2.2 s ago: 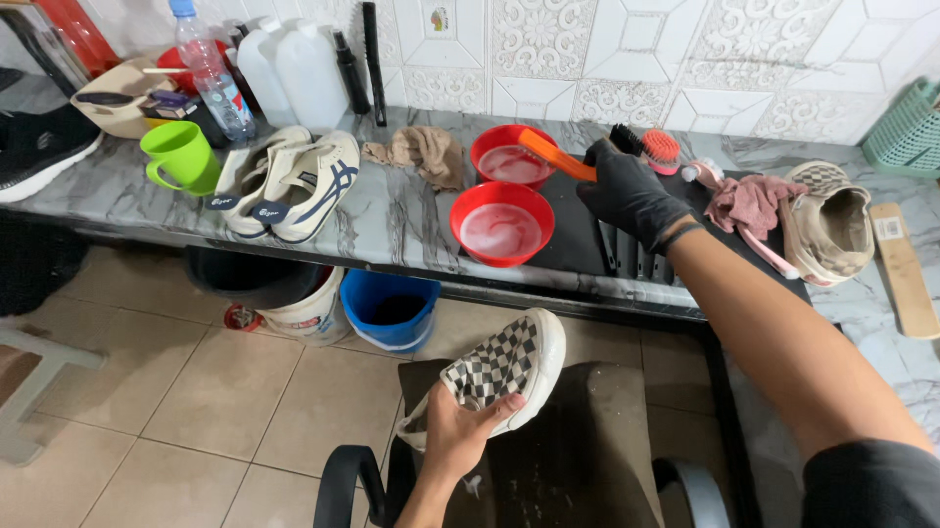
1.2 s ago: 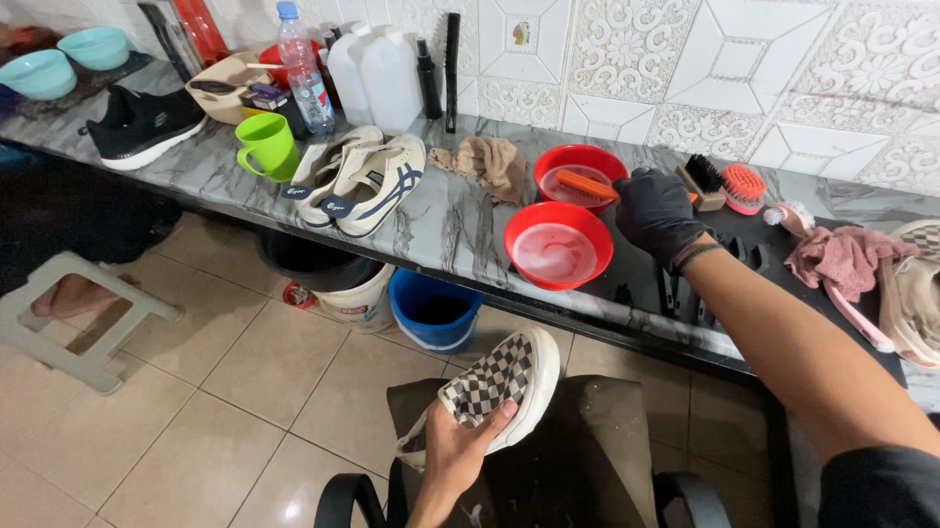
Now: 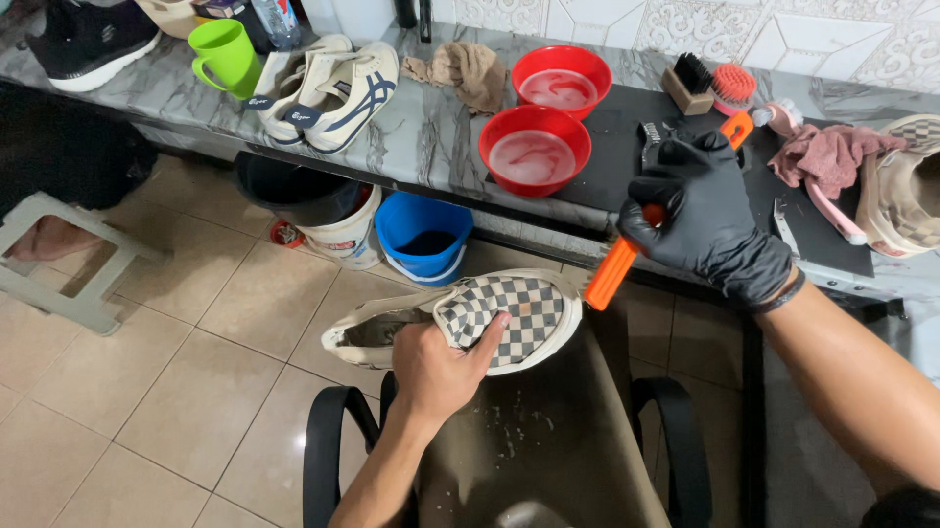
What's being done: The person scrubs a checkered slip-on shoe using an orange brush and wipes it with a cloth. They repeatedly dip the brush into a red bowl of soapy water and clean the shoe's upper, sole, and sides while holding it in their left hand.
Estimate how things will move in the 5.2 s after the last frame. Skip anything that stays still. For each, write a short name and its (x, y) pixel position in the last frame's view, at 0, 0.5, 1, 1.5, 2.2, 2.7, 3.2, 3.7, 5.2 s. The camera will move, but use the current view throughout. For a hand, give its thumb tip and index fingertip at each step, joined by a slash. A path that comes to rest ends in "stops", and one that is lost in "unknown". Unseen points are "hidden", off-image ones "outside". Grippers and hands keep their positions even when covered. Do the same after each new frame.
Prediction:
checkered slip-on shoe: (458, 323) (457, 321) (457, 323) (472, 324) (485, 335) (487, 332) (494, 328) (498, 339) (498, 341)
orange scrub brush: (661, 214) (619, 263) (646, 234) (646, 249) (657, 246) (619, 281) (610, 290) (655, 255) (619, 338)
left hand: (505, 308)/(470, 345) (506, 305)/(473, 344) (501, 302)/(472, 339) (496, 306)/(493, 315) (511, 318)/(511, 326) (509, 314)/(511, 321) (520, 329)/(509, 335) (528, 326)/(513, 349) (534, 342)/(524, 324)
right hand: (623, 206)/(635, 214) (610, 222)/(642, 230) (599, 243)/(627, 251) (610, 249)/(626, 255) (624, 233)/(644, 256) (582, 267)/(609, 284) (586, 265)/(606, 275) (635, 232)/(648, 262) (628, 259)/(648, 306)

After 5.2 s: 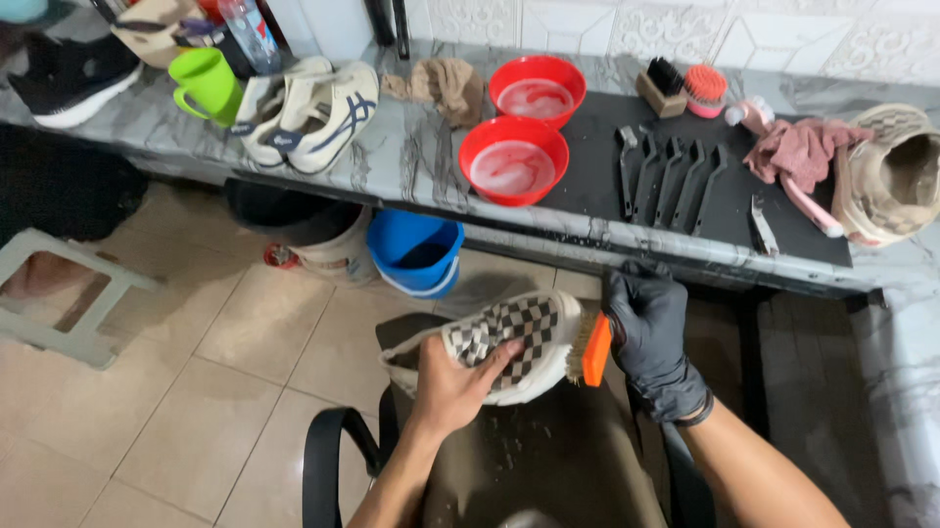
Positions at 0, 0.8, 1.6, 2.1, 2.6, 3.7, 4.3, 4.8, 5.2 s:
checkered slip-on shoe: (485, 345) (468, 344) (451, 321) (447, 319) (438, 326) (460, 330) (461, 336) (456, 307) (474, 289)
orange scrub brush: (605, 334) (568, 146) (613, 258) (617, 231) (595, 279) (606, 293) (621, 270) (606, 156) (606, 156)
pink cloth: (799, 150) (799, 150) (799, 150) (799, 150) (799, 150) (799, 150) (799, 150) (844, 138) (867, 86)
left hand: (520, 343)/(510, 326) (481, 306)/(445, 352) (476, 308)/(465, 308) (482, 303)/(469, 310) (485, 303)/(467, 319) (465, 298)/(468, 321) (457, 307)/(463, 317) (447, 316)/(429, 305) (474, 316)/(463, 278)
right hand: (610, 255)/(632, 301) (568, 159)/(562, 142) (602, 245)/(603, 251) (576, 239)/(613, 252) (560, 276)/(593, 287) (604, 258)/(605, 297) (619, 225)/(619, 268) (745, 114)/(789, 99) (869, 103)/(861, 109)

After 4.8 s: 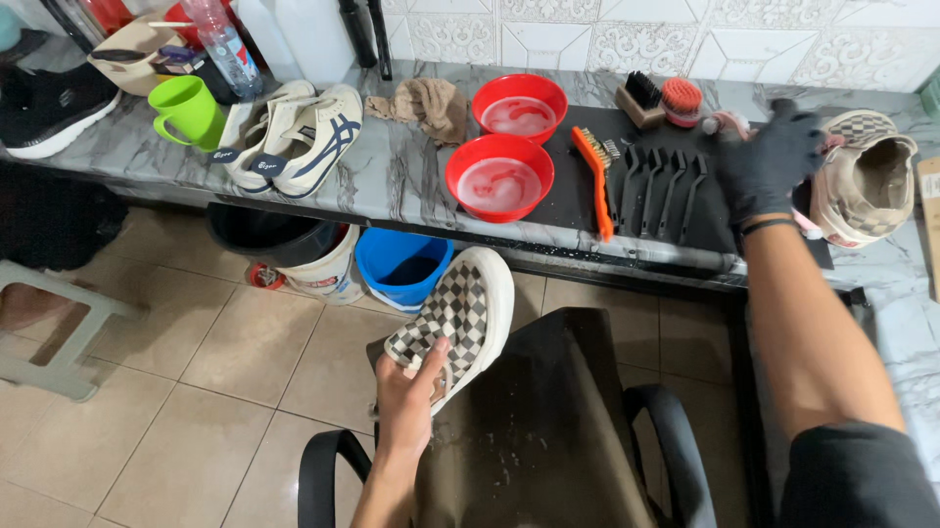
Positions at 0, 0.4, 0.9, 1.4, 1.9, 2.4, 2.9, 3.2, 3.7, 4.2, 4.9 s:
checkered slip-on shoe: (452, 331) (470, 314) (485, 325) (477, 349) (459, 324) (474, 326) (484, 335) (485, 338) (473, 338) (464, 341) (449, 334)
orange scrub brush: (599, 179) (599, 179) (599, 179) (599, 179) (599, 179) (599, 179) (599, 179) (599, 179) (599, 179) (596, 176) (556, 120)
pink cloth: (817, 153) (834, 103) (571, 236) (546, 244) (553, 353) (542, 278) (538, 264) (547, 289) (741, 212) (770, 176) (770, 176)
left hand: (444, 342)/(425, 330) (472, 341)/(458, 302) (503, 347)/(502, 327) (510, 350)/(506, 367) (442, 325)/(439, 308) (463, 325)/(458, 359) (486, 334)/(473, 301) (485, 322)/(478, 304) (456, 324)/(463, 316) (459, 323)/(461, 305) (441, 318)/(440, 302)
right hand: (722, 131)/(761, 117) (837, 118)/(830, 124) (581, 248)/(580, 211) (536, 269)/(535, 241) (575, 332)/(572, 308) (531, 313)/(530, 280) (517, 279)/(510, 263) (532, 296)/(545, 288) (748, 197)/(751, 216) (589, 193)/(614, 194) (563, 114)/(580, 114)

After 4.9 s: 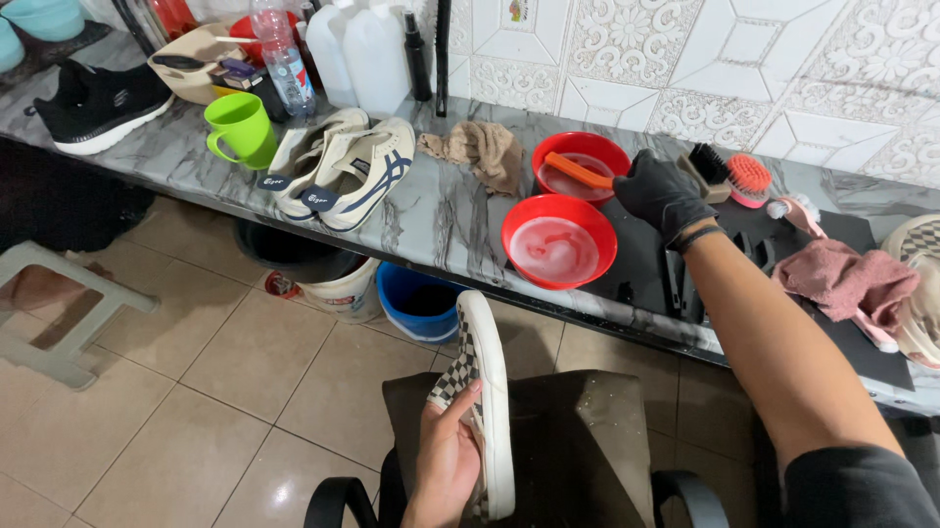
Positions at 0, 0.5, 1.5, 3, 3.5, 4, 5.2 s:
checkered slip-on shoe: (482, 402) (480, 402) (541, 447) (539, 442) (540, 437) (539, 447) (522, 422)
orange scrub brush: (611, 183) (609, 235) (664, 303) (654, 313) (638, 341) (625, 371) (641, 280)
pink cloth: (844, 282) (844, 282) (844, 282) (844, 282) (844, 282) (844, 282) (802, 261)
left hand: (476, 384)/(474, 363) (470, 380)/(474, 370) (541, 418)/(536, 407) (542, 406)/(519, 415) (539, 413)/(528, 402) (544, 412)/(522, 414) (520, 409)/(514, 390)
right hand: (619, 178)/(634, 178) (611, 242)/(631, 230) (616, 283)/(653, 309) (609, 303)/(640, 312) (600, 331)/(625, 346) (596, 347)/(622, 358) (836, 256)/(843, 269)

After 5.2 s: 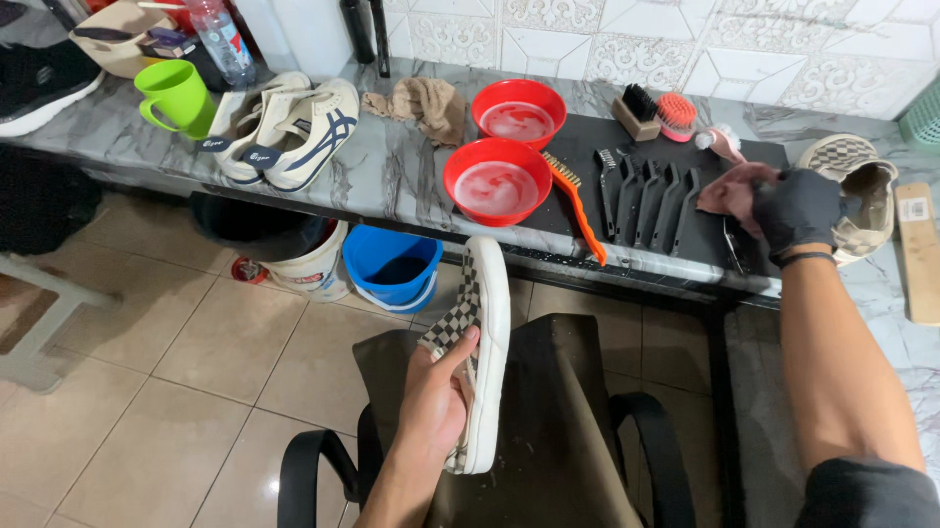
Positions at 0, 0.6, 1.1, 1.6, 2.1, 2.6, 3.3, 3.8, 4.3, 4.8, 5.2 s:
checkered slip-on shoe: (476, 349) (490, 337) (459, 315) (440, 298) (454, 353) (404, 337) (410, 321) (416, 318) (441, 334) (445, 320) (446, 323)
orange scrub brush: (574, 202) (574, 202) (574, 202) (574, 202) (574, 202) (627, 170) (539, 114) (536, 178) (600, 262) (570, 291) (560, 273)
pink cloth: (737, 194) (531, 272) (496, 351) (472, 349) (740, 166) (745, 186) stops
left hand: (472, 335)/(469, 323) (503, 325)/(498, 309) (465, 322)/(467, 308) (449, 311)/(451, 294) (477, 330)/(452, 358) (422, 327)/(412, 351) (411, 296)/(414, 307) (418, 293)/(419, 317) (454, 299)/(446, 336) (478, 305)/(458, 340) (478, 308)/(459, 341)
right hand: (765, 185)/(773, 198) (577, 260)/(584, 247) (510, 371)/(510, 349) (490, 371)/(501, 331) (717, 174)/(748, 157) (623, 178)/(637, 183) (556, 126)/(570, 117) (552, 189)/(554, 165) (597, 242)/(587, 242) (533, 283)/(563, 288) (521, 271)/(553, 280)

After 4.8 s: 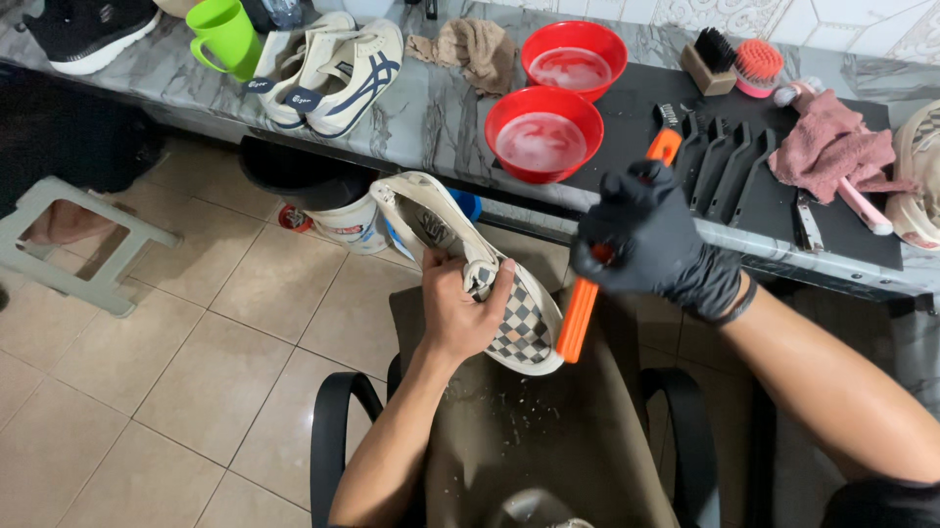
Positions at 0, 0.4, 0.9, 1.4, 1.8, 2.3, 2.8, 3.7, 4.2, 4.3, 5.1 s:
checkered slip-on shoe: (476, 273) (476, 276) (469, 294) (469, 287) (470, 296) (450, 287) (452, 289) (495, 295) stops
orange scrub brush: (611, 246) (602, 224) (605, 265) (580, 311) (616, 276) (588, 313) (588, 305) (589, 253) (568, 295) (574, 264) (557, 324)
left hand: (511, 260)/(488, 294) (510, 262)/(489, 295) (470, 256)/(470, 298) (471, 256)/(474, 292) (469, 260)/(479, 288) (446, 261)/(461, 292) (452, 263)/(462, 289) (519, 287)/(496, 321) (522, 295)/(494, 321) (519, 288)/(492, 319) (517, 285)/(487, 320)
right hand: (571, 241)/(603, 249) (559, 227)/(593, 239) (577, 247)/(610, 265) (565, 285)/(595, 298) (593, 260)/(619, 279) (594, 273)/(589, 306) (599, 267)/(594, 304) (556, 236)/(587, 254) (530, 284)/(570, 288) (535, 266)/(572, 270) (520, 307)/(559, 309)

